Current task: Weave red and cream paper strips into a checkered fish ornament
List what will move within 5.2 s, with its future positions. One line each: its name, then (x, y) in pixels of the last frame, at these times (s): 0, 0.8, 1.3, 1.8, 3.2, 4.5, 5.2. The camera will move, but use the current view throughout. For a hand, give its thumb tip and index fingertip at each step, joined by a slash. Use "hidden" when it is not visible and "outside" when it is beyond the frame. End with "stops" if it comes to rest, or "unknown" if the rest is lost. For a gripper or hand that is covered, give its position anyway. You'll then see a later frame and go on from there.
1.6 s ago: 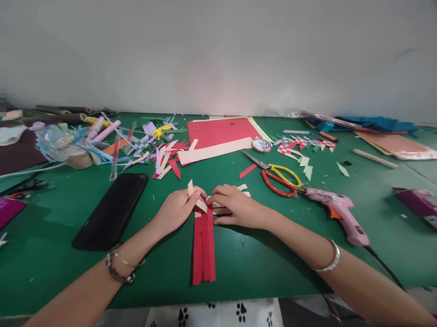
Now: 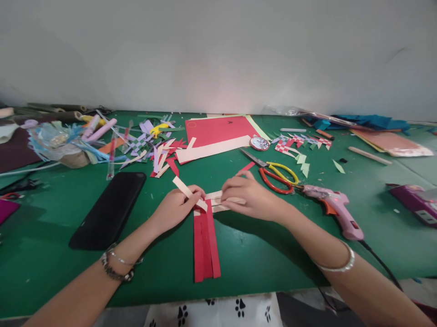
pink hot glue gun: (336, 203) (337, 200) (261, 192) (245, 196) (265, 196) (294, 194) (363, 203)
left hand: (201, 191)/(204, 201) (194, 196)/(197, 214) (187, 193)/(197, 210) stops
right hand: (225, 202)/(226, 207) (342, 212)/(346, 221) (254, 211)/(266, 198) (246, 214)/(253, 202) (272, 212)/(273, 203) (298, 211)/(302, 201) (351, 206)/(362, 217)

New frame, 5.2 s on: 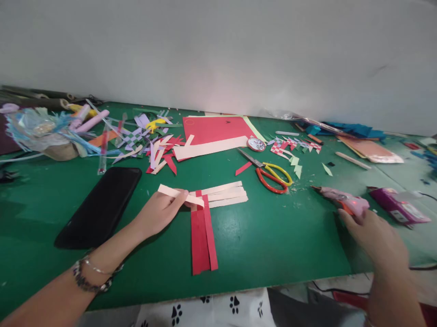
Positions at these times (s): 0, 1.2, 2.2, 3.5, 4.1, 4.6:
left hand: (189, 191)/(197, 207) (204, 225)/(204, 209) stops
right hand: (338, 205)/(346, 216) (236, 193)/(235, 190) (244, 193)/(239, 194) (238, 214)/(235, 201) (238, 217)/(240, 200) (239, 216)/(240, 202)

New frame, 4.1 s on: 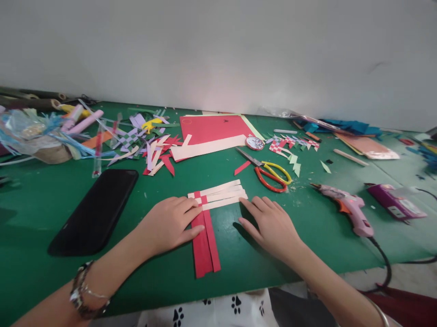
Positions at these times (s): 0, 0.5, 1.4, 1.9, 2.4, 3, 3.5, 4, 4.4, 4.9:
left hand: (203, 223)/(201, 212) (203, 224)/(201, 212) (196, 212)/(197, 187) (193, 207)/(195, 195) (193, 209)/(196, 197) (193, 210)/(198, 200) (199, 210)/(202, 199) (217, 206)/(210, 204) (207, 191)/(210, 204) (195, 188)/(202, 197)
right hand: (239, 218)/(240, 200) (239, 216)/(240, 202) (230, 207)/(223, 197) (206, 207)/(203, 203) (229, 187)/(224, 186) (236, 191)/(235, 195) (235, 188)/(235, 194) (226, 187)/(233, 196) (258, 179)/(256, 190) (341, 214)/(351, 213)

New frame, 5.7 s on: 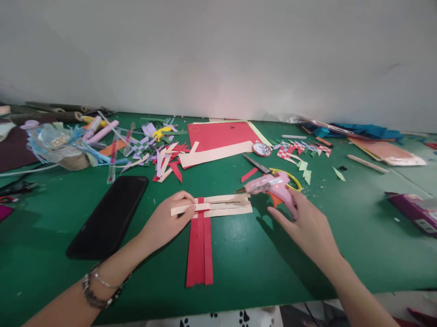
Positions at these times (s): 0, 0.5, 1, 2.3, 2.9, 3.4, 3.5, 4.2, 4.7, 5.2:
pink hot glue gun: (276, 186) (245, 190) (244, 190) (248, 187) (269, 189) (284, 192) (286, 193) (374, 208) (379, 219) (379, 219)
left hand: (194, 203)/(190, 222) (194, 201)/(197, 209) (192, 201)/(195, 209) (191, 201)/(194, 208) (192, 200)/(188, 215) (192, 201)/(190, 213) (193, 200)/(189, 214) (195, 200)/(197, 212) (201, 220)/(203, 210) (201, 222)/(208, 209)
right hand: (270, 205)/(281, 198) (249, 207)/(255, 195) (249, 206)/(253, 196) (258, 202)/(259, 195) (277, 205)/(280, 197) (292, 209)/(295, 201) (295, 210)/(297, 201) (358, 216)/(382, 234) (317, 201)/(309, 188) (224, 212)/(214, 209)

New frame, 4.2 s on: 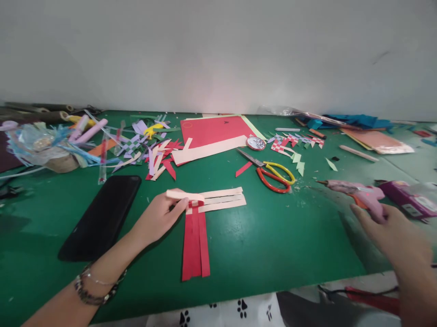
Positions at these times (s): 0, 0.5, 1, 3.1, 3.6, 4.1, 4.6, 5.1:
red and cream woven paper strips: (201, 214) (202, 215) (201, 215) (203, 213) (203, 214) (204, 217) (210, 218) (208, 221)
pink hot glue gun: (365, 195) (377, 206) stops
left hand: (189, 196)/(192, 208) (196, 215)/(199, 206) (197, 217)/(203, 204) (201, 219)/(203, 197) (203, 214)/(202, 194) (200, 201)/(203, 197) (208, 198)/(209, 201) (208, 196)/(206, 205)
right hand: (351, 204)/(373, 220) (310, 191)/(303, 179) (218, 207)/(209, 205) (258, 204)/(258, 220) unknown

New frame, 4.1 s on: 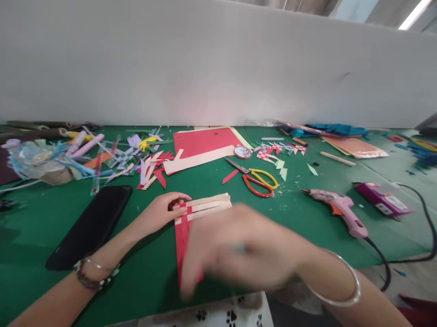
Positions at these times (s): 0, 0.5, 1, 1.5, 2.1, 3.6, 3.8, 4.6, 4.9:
pink hot glue gun: (339, 205) (339, 205) (339, 205) (339, 205) (339, 205) (339, 205) (339, 205) (263, 183) (242, 176)
left hand: (185, 207)/(189, 203) (192, 203)/(194, 207) (192, 202)/(191, 210) (190, 203)/(189, 212) (189, 223)/(196, 217) (196, 199)/(196, 205) (193, 200)/(190, 210) (174, 207)/(178, 211) (172, 206)/(173, 212)
right hand: (202, 214)/(194, 213) (210, 198)/(210, 204) (211, 197)/(215, 201) (215, 194)/(220, 199) (219, 192)/(224, 197) (246, 186)/(244, 193) (316, 196)/(317, 205) unknown

